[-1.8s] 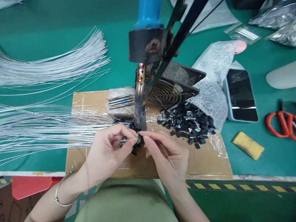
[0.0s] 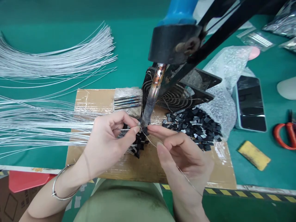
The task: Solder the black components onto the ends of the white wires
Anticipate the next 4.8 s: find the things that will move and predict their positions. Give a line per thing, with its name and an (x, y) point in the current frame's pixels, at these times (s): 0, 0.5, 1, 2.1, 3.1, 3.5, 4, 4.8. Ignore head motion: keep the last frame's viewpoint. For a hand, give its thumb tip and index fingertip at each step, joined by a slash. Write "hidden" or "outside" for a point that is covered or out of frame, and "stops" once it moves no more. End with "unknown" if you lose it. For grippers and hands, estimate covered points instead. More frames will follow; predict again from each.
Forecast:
thin solder wire: (174, 163) (174, 164) (174, 164) (171, 163) (170, 161) (169, 162) (168, 162) (166, 162)
pair of white wires: (75, 118) (74, 118) (73, 118) stops
right hand: (157, 144)/(160, 155) (156, 144)/(160, 155) (156, 143)/(160, 154) (154, 143)/(158, 153) (154, 143)/(157, 153) (153, 143)/(156, 154) (152, 144)/(155, 153) (151, 144)/(154, 153)

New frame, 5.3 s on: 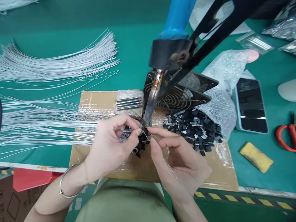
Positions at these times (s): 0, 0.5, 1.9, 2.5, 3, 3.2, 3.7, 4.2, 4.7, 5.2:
thin solder wire: (166, 161) (166, 161) (165, 161) (199, 163) (204, 159) (203, 158) (216, 165) (161, 173) (169, 176) (162, 172)
pair of white wires: (77, 118) (77, 118) (76, 119) (65, 125) hidden hidden hidden hidden hidden hidden
small black component: (145, 131) (145, 131) (144, 131) (136, 132) hidden hidden hidden hidden hidden hidden
pair of white wires: hidden hidden hidden hidden hidden (62, 85) (42, 90) (70, 128) (71, 128) (73, 128)
left hand: (140, 131)/(140, 134) (141, 131)/(140, 134) (140, 132)/(139, 136) (128, 133)/(131, 137) (90, 85)/(87, 84) (91, 82)/(93, 83) (76, 88)/(77, 94) (115, 145)/(113, 152) (120, 146)/(117, 153) (128, 151)/(130, 155)
right hand: (151, 143)/(153, 152) (151, 143)/(152, 150) (150, 144)/(151, 150) (181, 134)/(185, 142) (184, 134)/(189, 141) (183, 133)/(189, 141) (206, 137)/(198, 140) (149, 166)/(147, 145) (152, 156)/(144, 155) (146, 154)/(145, 162)

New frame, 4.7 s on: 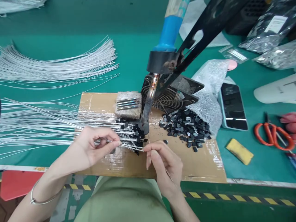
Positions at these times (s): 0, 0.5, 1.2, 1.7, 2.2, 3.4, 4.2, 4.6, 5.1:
thin solder wire: (166, 169) (160, 166) (172, 151) (167, 160) (167, 158) (167, 153) (168, 153) (169, 152) (170, 151)
pair of white wires: (74, 126) (75, 126) (80, 125) stops
left hand: (121, 143)/(117, 151) (128, 148)/(129, 152) (140, 142)/(138, 147) (139, 141)/(137, 148) (139, 140)/(136, 146) (139, 142)/(135, 148) (136, 140)/(135, 146) stops
right hand: (150, 152)/(143, 152) (144, 151)/(144, 158) (177, 141)/(152, 141) (145, 146)/(143, 148) (147, 143)/(142, 141) (146, 143)/(144, 149) (148, 140)/(144, 143) stops

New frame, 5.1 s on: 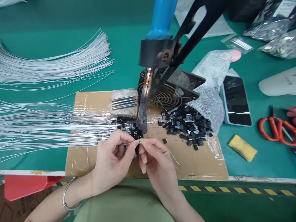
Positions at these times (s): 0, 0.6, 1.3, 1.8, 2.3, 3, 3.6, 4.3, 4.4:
thin solder wire: (168, 152) (165, 159) (165, 154) (165, 155) (189, 157) (188, 161) (173, 155) (170, 157) (170, 159)
small black component: (165, 141) (165, 141) (165, 141) (165, 141) (163, 141) (161, 141) (144, 138) stops
left hand: (133, 142)/(133, 148) (135, 140)/(133, 144) (134, 142)/(133, 149) (134, 141)/(133, 147) (132, 139)/(133, 141) (131, 139)/(132, 143) (133, 139)/(134, 145) (136, 140)/(137, 146) (137, 139)/(137, 145)
right hand: (145, 142)/(141, 146) (143, 143)/(139, 143) (142, 144)/(142, 147) (144, 143)/(141, 144) (190, 142)/(162, 140) (163, 138)/(161, 139) (146, 138)/(145, 136) (144, 138)/(141, 135) (150, 138)/(141, 133)

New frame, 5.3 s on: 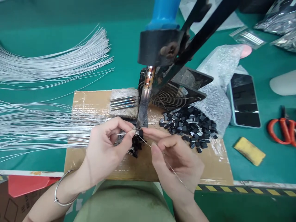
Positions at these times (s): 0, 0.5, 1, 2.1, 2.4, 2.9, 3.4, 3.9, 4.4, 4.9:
thin solder wire: (169, 166) (170, 162) (170, 162) (168, 161) (168, 162) (167, 162) (167, 162) (166, 162) (164, 164) (159, 163)
pair of white wires: (72, 125) (72, 121) (71, 121) (68, 119) stops
right hand: (151, 146)/(155, 154) (152, 142)/(156, 151) (151, 142)/(156, 151) (150, 142)/(154, 151) (149, 143)/(154, 151) (149, 143)/(153, 150) (150, 143)/(154, 151) (148, 142)/(152, 150) (147, 144)/(151, 152) (145, 145)/(148, 151)

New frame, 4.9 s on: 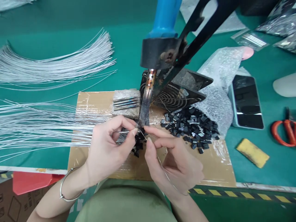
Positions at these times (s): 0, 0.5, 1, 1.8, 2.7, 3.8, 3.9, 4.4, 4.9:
thin solder wire: (160, 162) (159, 162) (159, 162) (160, 162) (195, 159) (198, 159) (199, 159) (187, 177) (164, 170)
pair of white wires: hidden hidden hidden hidden hidden (50, 85) (49, 85) (58, 130) (66, 133)
left hand: (136, 131)/(136, 136) (135, 131)/(136, 136) (135, 131)/(136, 136) (134, 132)/(135, 138) (105, 114)/(107, 113) (88, 76)/(96, 75) (85, 76)/(92, 77) (106, 143)/(103, 152) (116, 148)/(112, 158)
right hand: (146, 144)/(150, 150) (146, 143)/(149, 149) (147, 142)/(148, 148) (146, 142)/(147, 147) (185, 135)/(184, 146) (185, 135)/(184, 144) (188, 135)/(186, 143) (167, 154)/(158, 160) (140, 152)/(142, 163)

